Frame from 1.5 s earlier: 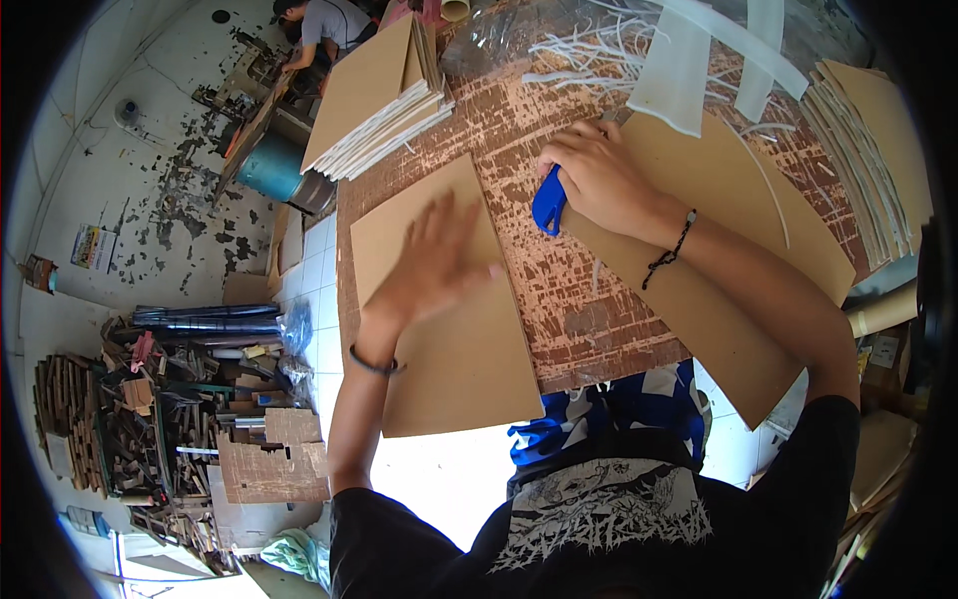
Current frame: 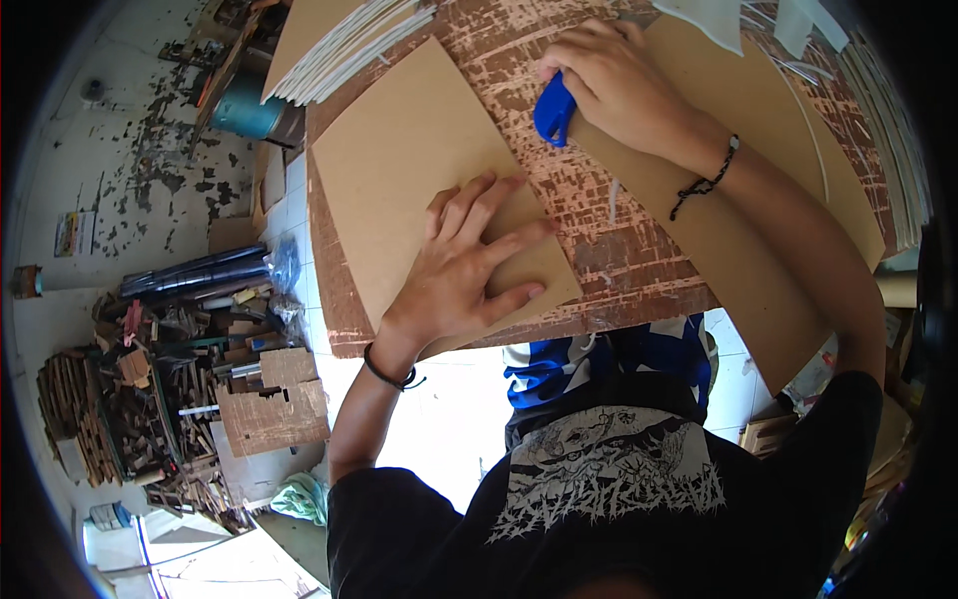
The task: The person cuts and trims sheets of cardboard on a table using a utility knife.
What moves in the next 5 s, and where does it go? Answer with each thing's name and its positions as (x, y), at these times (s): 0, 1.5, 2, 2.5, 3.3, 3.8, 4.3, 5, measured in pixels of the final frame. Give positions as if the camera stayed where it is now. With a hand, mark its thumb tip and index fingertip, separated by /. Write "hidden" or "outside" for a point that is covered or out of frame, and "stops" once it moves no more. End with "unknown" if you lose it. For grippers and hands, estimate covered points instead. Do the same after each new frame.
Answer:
brown cardboard sheet: (431, 195) (448, 207) (454, 202) (450, 201) (441, 192) (397, 208) (405, 185) (414, 182)
blue utility knife: (557, 105) (574, 104) (573, 104) (567, 92) (582, 19) (616, 66) (625, 109) (617, 107)
left hand: (535, 288)/(548, 232) (445, 70)/(433, 48) (450, 69)/(442, 49) (447, 61)/(437, 42) (441, 40)/(440, 40) (509, 128)/(512, 112) (505, 136)/(518, 111) (501, 141)/(517, 114)
right hand: (570, 70)/(558, 74) (609, 84)/(571, 64) (608, 85)/(570, 63) (606, 81)/(571, 56) (575, 43)/(579, 12) (565, 75)/(565, 33) (596, 119)/(569, 87) (583, 121)/(576, 88)

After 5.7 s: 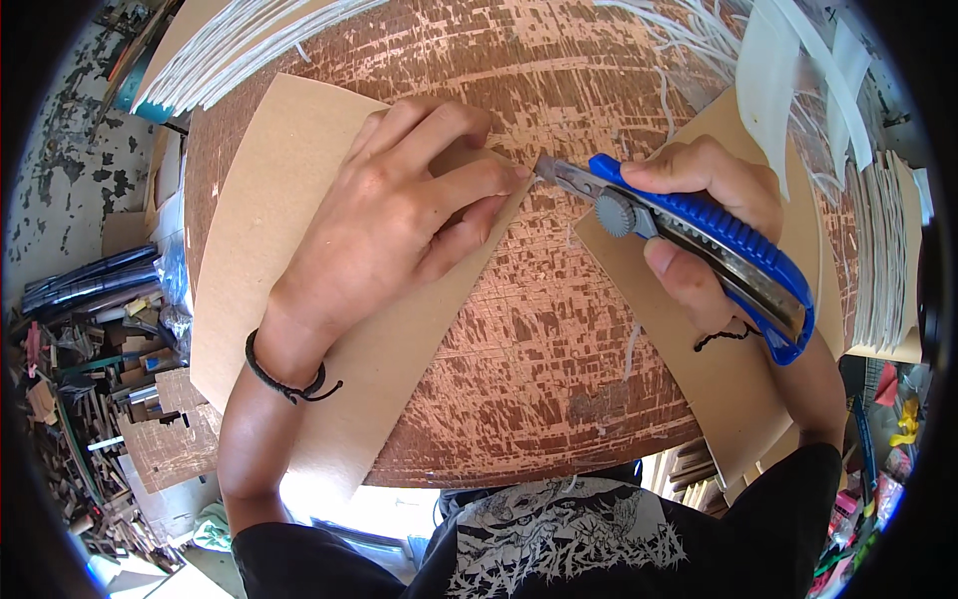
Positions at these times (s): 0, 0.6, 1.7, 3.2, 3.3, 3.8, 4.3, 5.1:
brown cardboard sheet: (337, 274) (336, 275) (284, 269) (327, 319) (329, 320) (325, 325) (327, 324) (321, 337)
blue utility knife: (696, 240) (712, 250) (719, 121) (716, 106) (719, 108) (714, 104) (715, 122) (698, 138)
left hand: (468, 210)/(505, 178) (471, 207)/(508, 178) (427, 5)/(392, 15) (412, 244)/(431, 228) (420, 243)/(428, 236) (419, 238)/(443, 218) (455, 386)/(438, 239) (437, 343)/(405, 229)
right hand: (653, 259)/(633, 176) (672, 271)/(646, 187) (688, 78)/(653, 71) (719, 77)/(669, 61) (724, 78)/(671, 61) (716, 73)/(665, 58) (709, 69)/(668, 78) (655, 106)/(629, 96)

